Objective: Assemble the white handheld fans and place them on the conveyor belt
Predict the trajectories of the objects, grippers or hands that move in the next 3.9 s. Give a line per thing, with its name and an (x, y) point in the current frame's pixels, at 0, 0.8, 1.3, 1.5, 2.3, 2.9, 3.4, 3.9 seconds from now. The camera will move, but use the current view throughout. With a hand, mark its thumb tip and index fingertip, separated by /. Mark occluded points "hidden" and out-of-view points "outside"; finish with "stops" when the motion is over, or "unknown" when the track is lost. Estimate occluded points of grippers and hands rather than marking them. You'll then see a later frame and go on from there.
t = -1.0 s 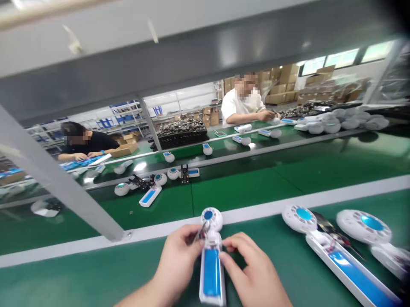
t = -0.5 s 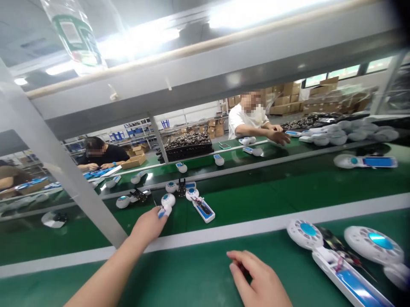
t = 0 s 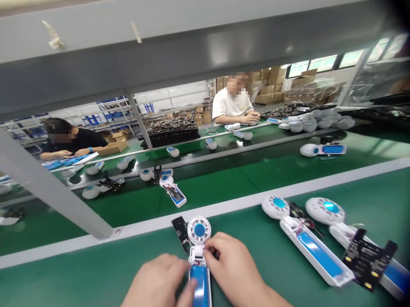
white handheld fan with blue battery: (199, 264) (198, 266) (200, 268) (198, 270) (202, 267) (204, 268) (206, 254) (206, 264)
left hand: (187, 278)/(190, 271) (198, 263)/(191, 257) (202, 256)/(200, 249) (200, 259)/(201, 251) (200, 257)/(206, 253) (198, 261)/(209, 255) unknown
right hand: (210, 250)/(204, 257) (206, 247)/(198, 253) (203, 257)/(199, 268) (204, 263)/(199, 275) (208, 256)/(203, 265) (210, 260)/(209, 274) (209, 266)/(209, 266) (211, 267)/(207, 276)

